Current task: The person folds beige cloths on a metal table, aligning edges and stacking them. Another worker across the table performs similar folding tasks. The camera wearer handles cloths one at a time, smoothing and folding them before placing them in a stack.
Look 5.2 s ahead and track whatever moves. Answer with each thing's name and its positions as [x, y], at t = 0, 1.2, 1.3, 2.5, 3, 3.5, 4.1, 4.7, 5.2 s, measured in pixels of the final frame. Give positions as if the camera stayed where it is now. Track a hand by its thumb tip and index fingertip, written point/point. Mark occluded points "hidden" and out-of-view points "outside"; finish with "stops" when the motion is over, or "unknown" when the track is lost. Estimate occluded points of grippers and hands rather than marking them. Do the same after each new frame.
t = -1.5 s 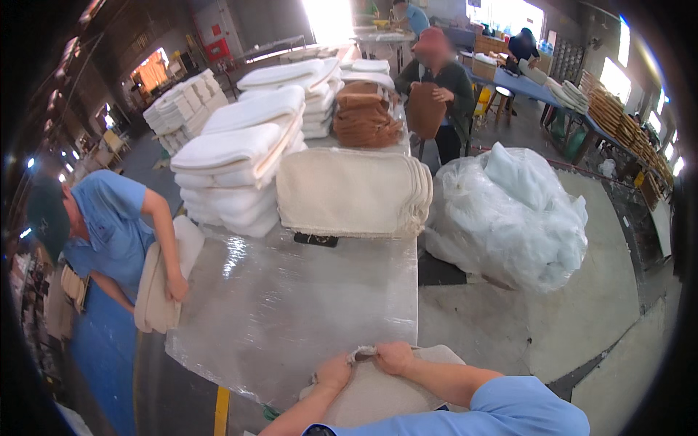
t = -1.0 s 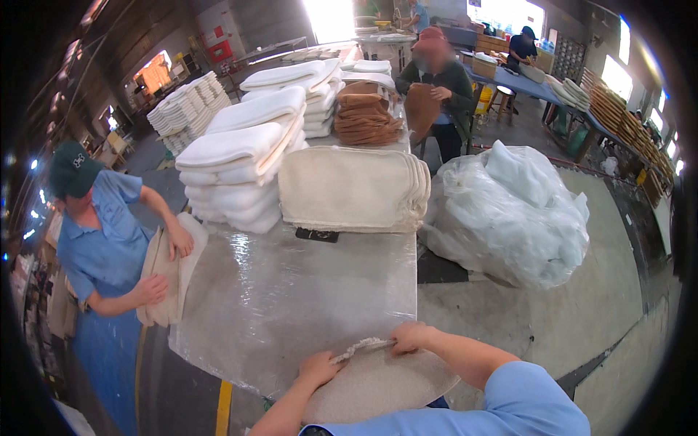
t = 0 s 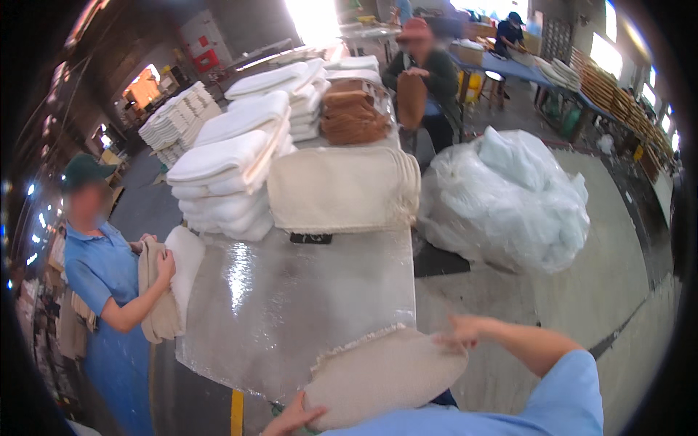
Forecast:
beige padded cloth cover: [384, 376] [397, 379] [397, 382] [386, 351] [390, 378] [383, 385] [385, 386] [388, 386] [389, 380]
left hand: [325, 406]/[316, 395] [331, 395]/[317, 406] [332, 395]/[318, 406] [365, 338]/[362, 331] [365, 349]/[362, 348] [351, 356]/[349, 354] [346, 356]/[343, 355] [347, 360]/[345, 358] [333, 366]/[333, 361]
right hand: [433, 344]/[452, 329] [424, 351]/[447, 348] [424, 350]/[446, 347] [376, 338]/[377, 331] [378, 337]/[379, 335] [366, 342]/[373, 337] [360, 348]/[372, 343] [371, 356]/[372, 350] [390, 343]/[393, 338]

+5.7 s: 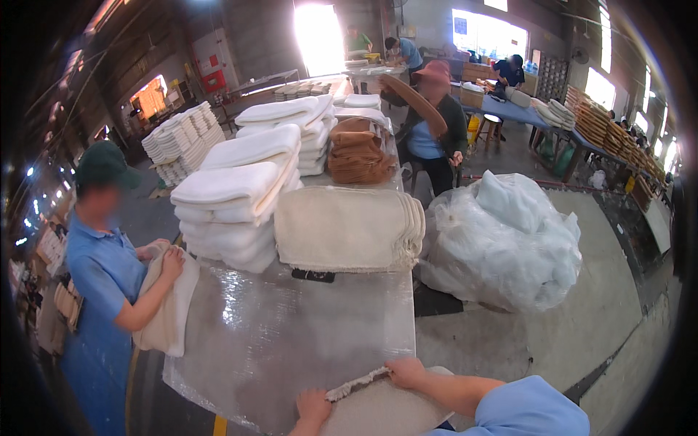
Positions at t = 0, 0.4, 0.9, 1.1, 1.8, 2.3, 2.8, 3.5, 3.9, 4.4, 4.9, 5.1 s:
beige padded cloth cover: [384, 411] [388, 404] [394, 404] [397, 403] [395, 405] [384, 415] [386, 419] [399, 406] [404, 406] [401, 403] [387, 412] [387, 408]
left hand: [329, 401]/[325, 396] [335, 429]/[309, 419] [337, 432]/[314, 435] [334, 430]/outside [329, 418]/[311, 425] [316, 430]/[302, 431] [324, 430]/outside [326, 422]/[309, 434] [324, 420]/[308, 432] [325, 420]/[310, 429] [325, 425]/[307, 423] [333, 408]/[320, 403]
right hand: [389, 374]/[386, 366] [418, 392]/[441, 363] [412, 386]/[444, 384] [413, 387]/[444, 386] [412, 388]/[432, 390] [423, 383]/[441, 363] [417, 385]/[439, 381] [419, 382]/[439, 387] [418, 385]/[435, 391] [415, 383]/[430, 387] [410, 382]/[424, 381] [394, 387]/[398, 367]

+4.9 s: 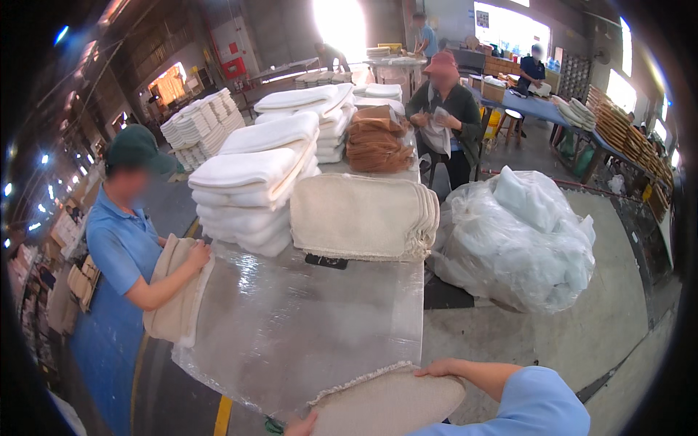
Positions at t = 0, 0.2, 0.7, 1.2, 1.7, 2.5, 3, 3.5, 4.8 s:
beige padded cloth cover: [387, 403] [387, 400] [384, 411] [389, 403] [374, 411] [386, 405] [398, 407] [384, 416] [387, 401]
left hand: [325, 413]/[308, 411] [334, 397]/[322, 391] [347, 393]/[342, 393] [352, 388]/[343, 388] [334, 393]/[324, 388] [328, 414]/[311, 427] [325, 421]/[315, 433] [314, 411]/[319, 424] [386, 391]/[387, 379]
right hand: [411, 375]/[426, 375] [395, 379]/[401, 359] [388, 379]/[385, 373] [375, 371]/[377, 369] [374, 374]/[375, 369] [409, 384]/[438, 379] [411, 385]/[425, 384] [407, 372]/[419, 369] [448, 343]/[430, 364]

